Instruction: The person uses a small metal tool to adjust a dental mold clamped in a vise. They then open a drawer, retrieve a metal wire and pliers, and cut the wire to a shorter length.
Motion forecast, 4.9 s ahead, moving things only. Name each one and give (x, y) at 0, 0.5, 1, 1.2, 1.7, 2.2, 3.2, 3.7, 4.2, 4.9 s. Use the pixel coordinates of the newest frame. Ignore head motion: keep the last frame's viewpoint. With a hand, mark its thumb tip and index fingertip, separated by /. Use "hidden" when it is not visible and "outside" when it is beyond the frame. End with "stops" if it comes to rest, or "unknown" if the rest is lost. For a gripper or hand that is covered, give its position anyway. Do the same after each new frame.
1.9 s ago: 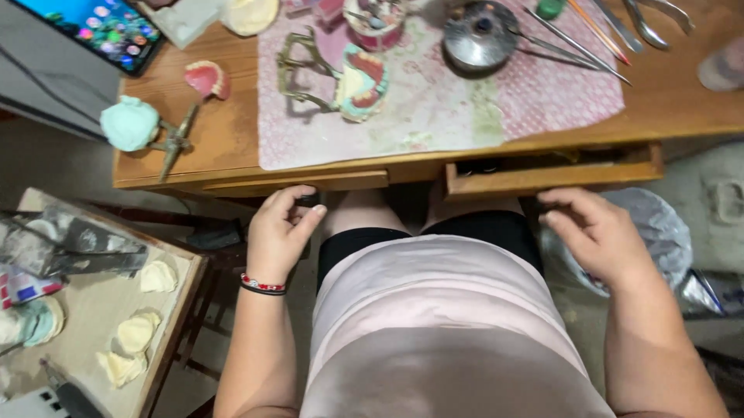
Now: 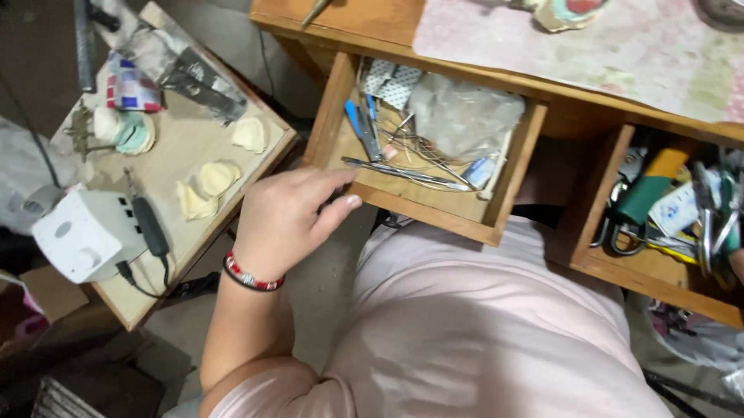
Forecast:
wooden drawer with wires and thin instruments: (424, 145) (424, 145) (410, 155) (404, 172) stops
crumpled clear plastic bag: (463, 116) (463, 116) (463, 116) (463, 116) (444, 173) (481, 101) hidden hidden hidden hidden
red and black cutting pliers: hidden hidden hidden outside outside outside (715, 222) (718, 219) (741, 218) (728, 207)
coil of metal wire with plastic tag: hidden hidden hidden hidden hidden (404, 150) (410, 162) (407, 156) (406, 151) (377, 140)
left hand: (354, 198)/(356, 176) (396, 165)/(393, 162) (417, 220)/(388, 217) (403, 246)/(376, 239) (421, 187)/(437, 184) (475, 135)/(488, 105) (346, 169)/(357, 169) (333, 160)/(333, 176) (354, 218)/(356, 200) (363, 202)/(331, 181)

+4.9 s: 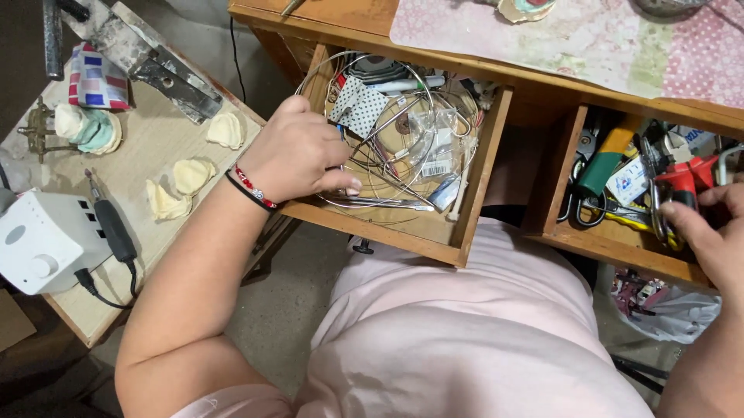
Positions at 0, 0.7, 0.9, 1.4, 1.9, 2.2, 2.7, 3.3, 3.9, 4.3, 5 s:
red and black cutting pliers: (684, 180) (711, 188) (711, 188) (711, 188) (711, 188) (711, 188) (711, 188) (711, 188) (711, 188) (676, 163) (662, 190)
coil of metal wire with plastic tag: (370, 130) (339, 126) (307, 110) (272, 13) (414, 31) (438, 113) (436, 145) (419, 90) (308, 97) (345, 109) (363, 131)
left hand: (362, 186)/(329, 167) (337, 163)/(290, 164) (310, 131)/(252, 142) (92, 13)/(214, 101) (175, 100)/(338, 98) (278, 82)/(373, 67) (403, 119)/(443, 121) (394, 123)/(385, 94) (319, 107)/(334, 100) (319, 92)/(366, 55) (394, 123)/(396, 130)
right hand: (665, 207)/(699, 204) (453, 193)/(464, 182) (455, 191)/(476, 185) (440, 82)/(446, 26) (503, 42)/(488, 70) (553, 87)/(533, 123) (540, 82)/(532, 115) (624, 56)/(611, 30) (662, 216)/(722, 238) (662, 200)/(678, 182) (479, 266)/(466, 201)

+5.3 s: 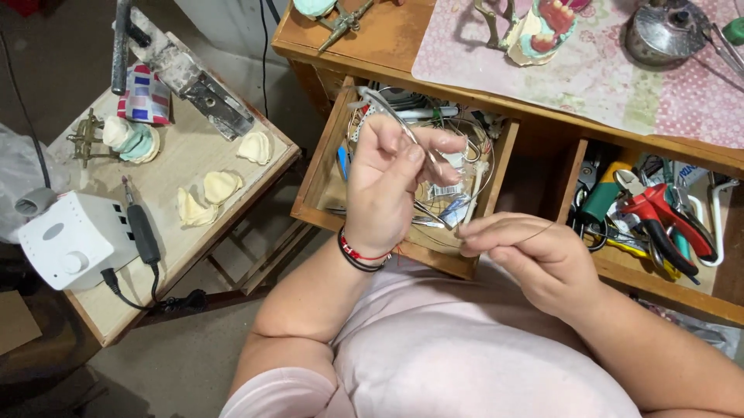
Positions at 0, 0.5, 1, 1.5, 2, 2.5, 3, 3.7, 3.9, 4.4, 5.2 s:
coil of metal wire with plastic tag: (409, 157) (384, 167) (422, 153) (396, 169) (401, 174) (401, 176) (408, 183) (413, 179) stops
left hand: (418, 147)/(395, 152) (346, 125)/(390, 122) (443, 156)/(476, 136) (393, 144)/(412, 88) (458, 176)/(466, 166) (428, 135)/(436, 139) (449, 149)/(454, 152) (449, 151)/(453, 147) (452, 154)/(459, 149) (458, 157)/(461, 148) (454, 150)/(457, 139)
right hand: (490, 250)/(469, 247) (484, 260)/(463, 242) (462, 234)/(443, 238) (493, 221)/(472, 229) (506, 207)/(480, 218) (543, 189)/(528, 175) (498, 179)/(511, 191) (501, 178)/(514, 179) (500, 177)/(513, 180) (501, 179)/(527, 181) (521, 176)/(516, 175)

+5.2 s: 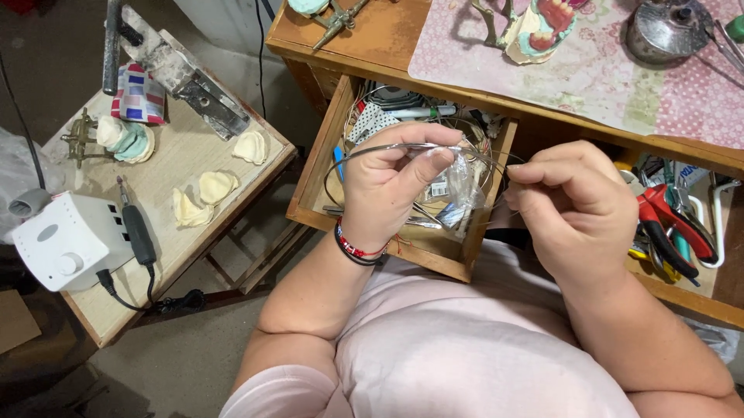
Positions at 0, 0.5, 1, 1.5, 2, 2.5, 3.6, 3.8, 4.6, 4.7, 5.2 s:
left hand: (451, 150)/(455, 139) (458, 160)/(460, 145) (445, 154)/(448, 135) (447, 151)/(451, 135) (455, 158)/(461, 140) (460, 166)/(469, 153) (456, 167)/(467, 153) stops
right hand: (520, 176)/(515, 175) (507, 189)/(569, 166) (516, 191)/(584, 173) (520, 196)/(588, 181) (512, 193)/(577, 173) (515, 194)/(576, 172) (524, 191)/(577, 166) stops

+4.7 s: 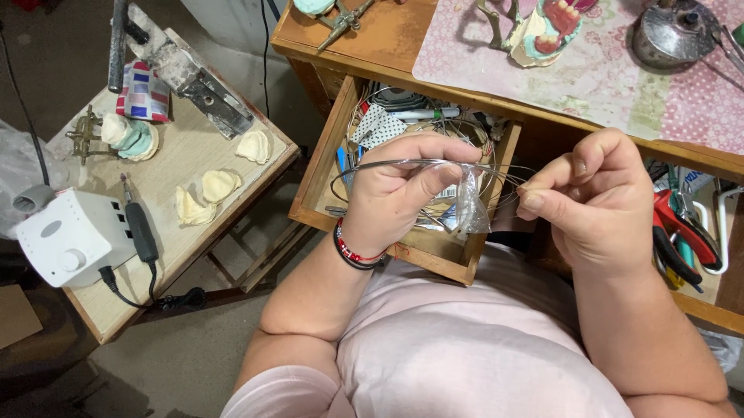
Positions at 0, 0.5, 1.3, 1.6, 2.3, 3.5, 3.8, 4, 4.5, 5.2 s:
coil of metal wire with plastic tag: (422, 183) (422, 183) (425, 193) (434, 196) (398, 132) (441, 149) (455, 159) (456, 149) (444, 130) (473, 105)
left hand: (460, 167)/(471, 154) (460, 168)/(471, 154) (477, 182)/(489, 166) (491, 192)/(500, 175) (407, 134)/(427, 124) (433, 138)/(452, 139) (447, 154)/(471, 152) (467, 166)/(492, 166) (450, 164)/(468, 165) (459, 164)/(483, 169)
right hand: (530, 196)/(583, 170) (529, 198)/(582, 173) (529, 200)/(582, 175) (519, 199)/(578, 168) (489, 217)/(517, 158) (521, 240)/(476, 218) (521, 238)/(508, 197) (522, 231)/(501, 200) (475, 291)/(481, 239) (481, 298)/(468, 205)

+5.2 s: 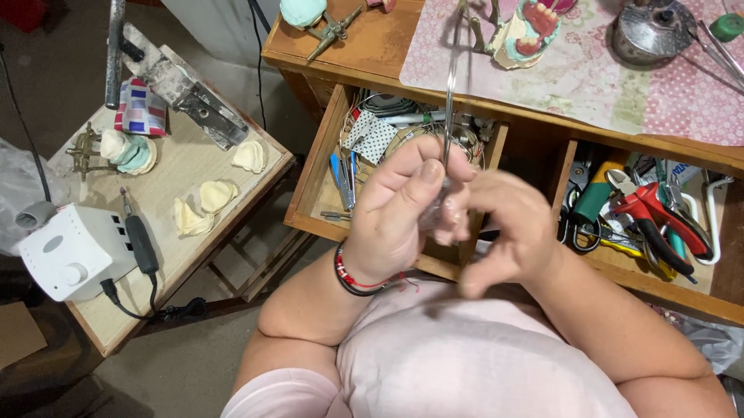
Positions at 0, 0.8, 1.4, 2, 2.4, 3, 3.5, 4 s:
red and black cutting pliers: (649, 209) (649, 209) (649, 209) (649, 209) (649, 209) (645, 206) (674, 209) (530, 186)
coil of metal wire with plastic tag: (450, 110) (467, 124) (456, 152) (452, 159) (448, 182) (300, 178) (341, 140) (393, 137)
left hand: (438, 167)/(463, 171) (467, 192)/(460, 194) (407, 180)/(415, 202) (415, 110)/(428, 91) (429, 157)/(437, 194) (253, 135)/(272, 130) (370, 169)/(384, 148) (464, 161)/(478, 128)
right hand: (468, 297)/(453, 207) (510, 145)/(517, 159) (534, 155)/(521, 97) (533, 128)/(517, 120) (527, 145)/(505, 137) (645, 247)/(671, 236) (689, 243)/(666, 230) (566, 224)/(518, 204)

